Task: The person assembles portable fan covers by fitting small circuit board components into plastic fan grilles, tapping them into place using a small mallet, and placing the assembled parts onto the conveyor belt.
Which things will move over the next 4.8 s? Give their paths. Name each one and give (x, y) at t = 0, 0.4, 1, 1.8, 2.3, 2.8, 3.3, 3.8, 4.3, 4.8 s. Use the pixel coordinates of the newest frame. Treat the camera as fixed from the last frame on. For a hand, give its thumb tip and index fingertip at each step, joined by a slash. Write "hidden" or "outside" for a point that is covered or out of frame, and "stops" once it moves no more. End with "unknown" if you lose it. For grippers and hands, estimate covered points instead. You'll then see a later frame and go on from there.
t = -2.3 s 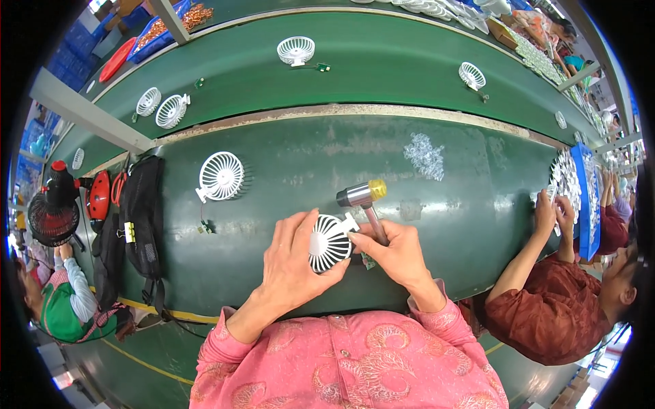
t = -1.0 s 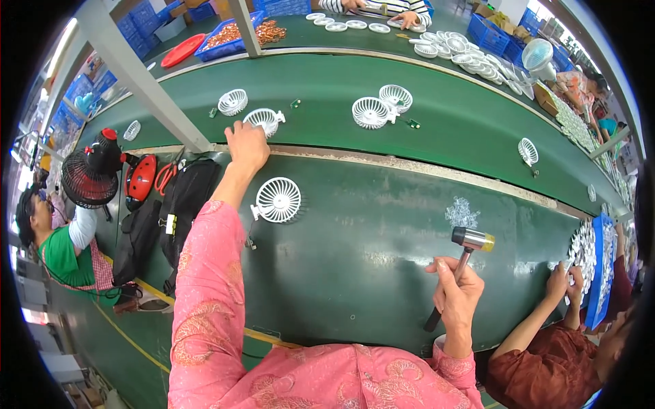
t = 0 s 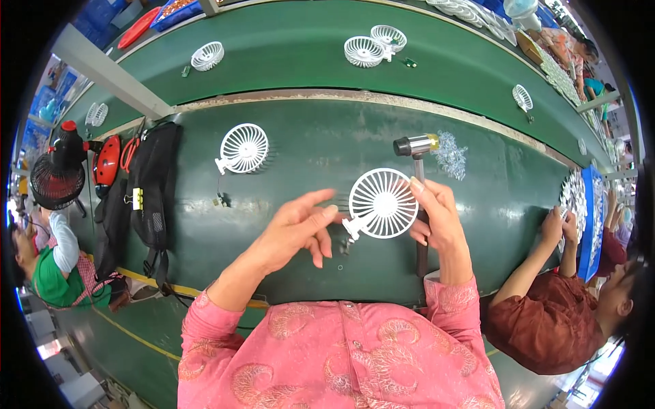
small mallet with yellow and black head: (419, 172) (396, 154) (381, 210) (364, 246) (362, 268) (339, 249) (345, 215) (320, 238) (319, 236) (412, 181)
white fan grille with circuit board: (383, 203) (374, 204) (351, 180) (353, 181) (375, 195) (363, 198) (351, 171) (337, 176) (363, 200) (375, 215)
left hand: (329, 207)/(332, 194) (355, 213)/(371, 223) (346, 210)/(337, 203) (354, 232)/(342, 194) (354, 244)/(323, 187) (343, 233)/(314, 182) (328, 211)/(318, 185) (311, 208)/(293, 180) (310, 218)/(310, 196) (359, 254)/(356, 225)
right hand: (413, 181)/(400, 195) (393, 163)/(381, 186) (369, 240)/(366, 238) (371, 253)/(367, 228) (375, 257)/(369, 229) (355, 255)/(352, 234) (342, 237)/(358, 201) (343, 242)/(345, 212) (342, 247)/(344, 230) (380, 209)/(379, 209)

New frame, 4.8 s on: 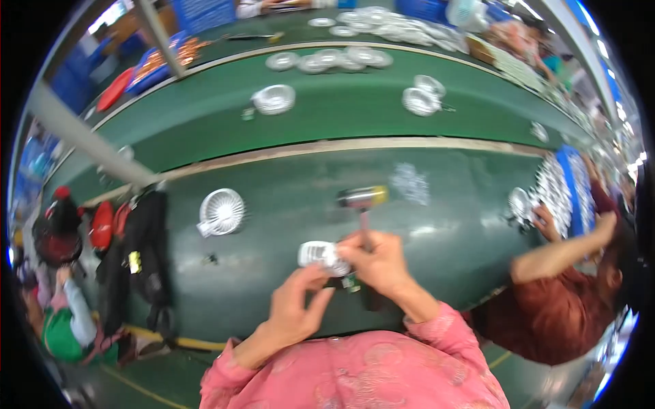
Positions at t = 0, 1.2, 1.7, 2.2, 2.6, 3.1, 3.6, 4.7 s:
small mallet with yellow and black head: (364, 218) (380, 226) (357, 225) (373, 208) (368, 209) (368, 211) (345, 250) (320, 277)
white fan grille with circuit board: (323, 258) (324, 249) (328, 241) (333, 227) (331, 229) (330, 229) (322, 222) (332, 240)
left hand: (328, 292)/(318, 267) (329, 272)/(322, 238) (337, 250)/(309, 208) (334, 245)/(341, 240) (336, 249)/(340, 237) (331, 249)/(342, 246) (320, 246)/(328, 241) (319, 245)/(333, 268)
right hand: (341, 249)/(340, 249) (375, 245)/(377, 235) (347, 262)/(353, 251) (356, 233)/(356, 236) (350, 237)/(353, 240) (351, 231)/(353, 237) (337, 282)/(339, 253) (342, 278)/(329, 264)

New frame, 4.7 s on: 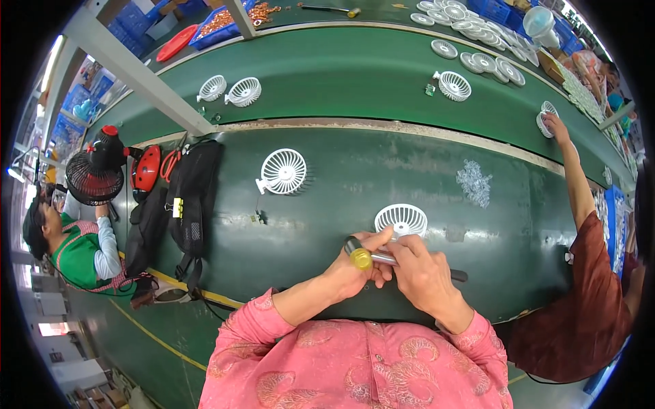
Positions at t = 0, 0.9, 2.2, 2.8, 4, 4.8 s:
small mallet with yellow and black head: (379, 258) (420, 207) (446, 220) (431, 243) (509, 169) (439, 205)
white fan grille with circuit board: (400, 223) (393, 245) (423, 255) (422, 247) (416, 238) (410, 224)
left hand: (387, 225)/(394, 251) (388, 274)/(402, 254) (391, 289)/(405, 220) (404, 275)/(408, 245) (386, 255)/(389, 240) (396, 241)/(402, 229)
right hand: (399, 263)/(392, 247) (415, 227)/(422, 231) (439, 241)/(421, 238) (411, 261)/(410, 259) (498, 174)/(502, 182) (417, 223)/(409, 227)

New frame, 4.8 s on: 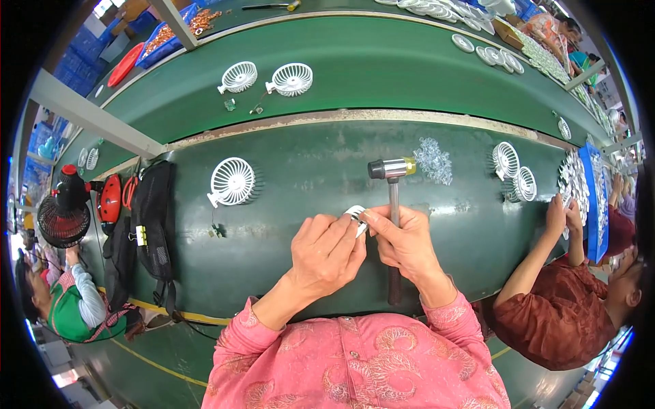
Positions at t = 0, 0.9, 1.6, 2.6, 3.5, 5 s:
small mallet with yellow and black head: (394, 191) (394, 201) (397, 193) (406, 186) (383, 192) (370, 233)
white fan grille with circuit board: (353, 222) (346, 217) (339, 215) (277, 74) stops
white fan grille with circuit board: (293, 79) (293, 79) (293, 79) (353, 85) (350, 205) (363, 203)
left hand: (354, 236)/(356, 223) (351, 226)/(350, 215) (340, 216)/(335, 206) (340, 119)/(335, 124) (337, 227)/(352, 230) (339, 230)/(352, 233)
right hand: (372, 214)/(365, 219) (368, 217)/(359, 210) (378, 220)/(366, 213) (395, 199)/(390, 188) (374, 209)/(379, 188) (368, 259)/(365, 259)

